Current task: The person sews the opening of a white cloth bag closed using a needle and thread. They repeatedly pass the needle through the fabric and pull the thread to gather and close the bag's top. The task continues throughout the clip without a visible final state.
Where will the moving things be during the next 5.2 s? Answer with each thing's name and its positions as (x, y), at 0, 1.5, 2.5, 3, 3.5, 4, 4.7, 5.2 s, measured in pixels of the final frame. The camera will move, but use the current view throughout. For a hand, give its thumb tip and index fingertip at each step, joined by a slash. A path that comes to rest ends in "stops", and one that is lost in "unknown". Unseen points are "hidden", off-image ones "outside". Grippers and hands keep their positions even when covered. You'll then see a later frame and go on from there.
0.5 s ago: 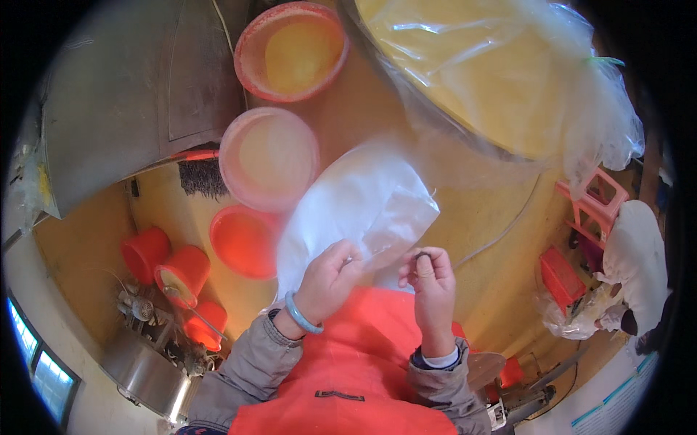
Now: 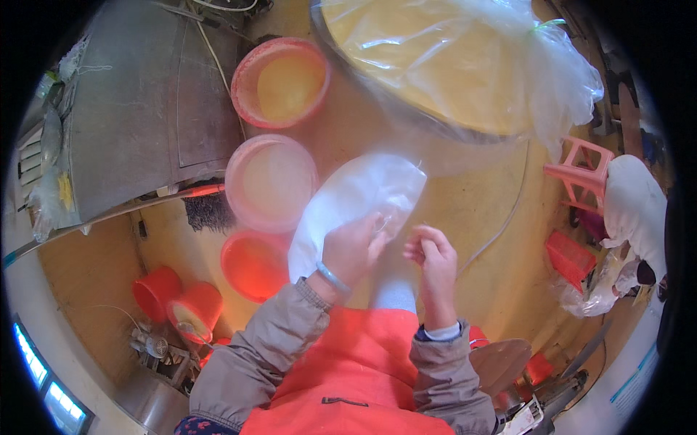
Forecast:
white cloth bag: (354, 204) (369, 203) (365, 202) (363, 199) stops
left hand: (386, 233)/(380, 219) (375, 225)/(375, 222) (375, 222)/(377, 217) (371, 218)/(375, 218) (376, 212)/(376, 215) (370, 208)/(379, 209) (370, 208)/(375, 217) (371, 213)/(374, 225)
right hand: (424, 235)/(415, 226) (441, 237)/(440, 233) (398, 229)/(392, 225) (390, 220)/(384, 220) (389, 223)/(385, 224) (391, 220)/(387, 222) (385, 224)/(382, 226) (388, 229)/(386, 233)

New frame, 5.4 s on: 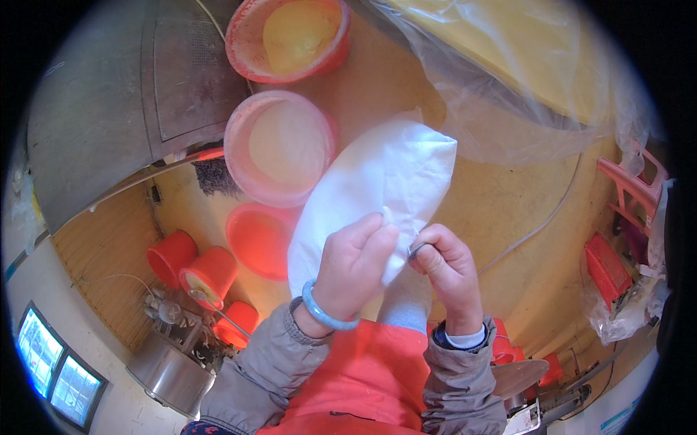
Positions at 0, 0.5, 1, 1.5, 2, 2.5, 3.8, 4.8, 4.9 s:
white cloth bag: (370, 196) (371, 195) (368, 196) (376, 195) (371, 212) (370, 213) (387, 209) stops
left hand: (388, 228)/(388, 245) (395, 236)/(382, 251) (396, 234)/(388, 255) (398, 242)/(390, 260) (396, 243)/(399, 243) (384, 263)/(389, 252) (384, 270)/(394, 270) (422, 264)/(420, 256) (420, 266)/(417, 259)
right hand: (417, 252)/(411, 256) (416, 249)/(411, 255) (412, 267)/(412, 265) (414, 270)/(418, 270) (492, 254)/(478, 256) (447, 262)/(435, 260) (446, 258)/(445, 275) stops

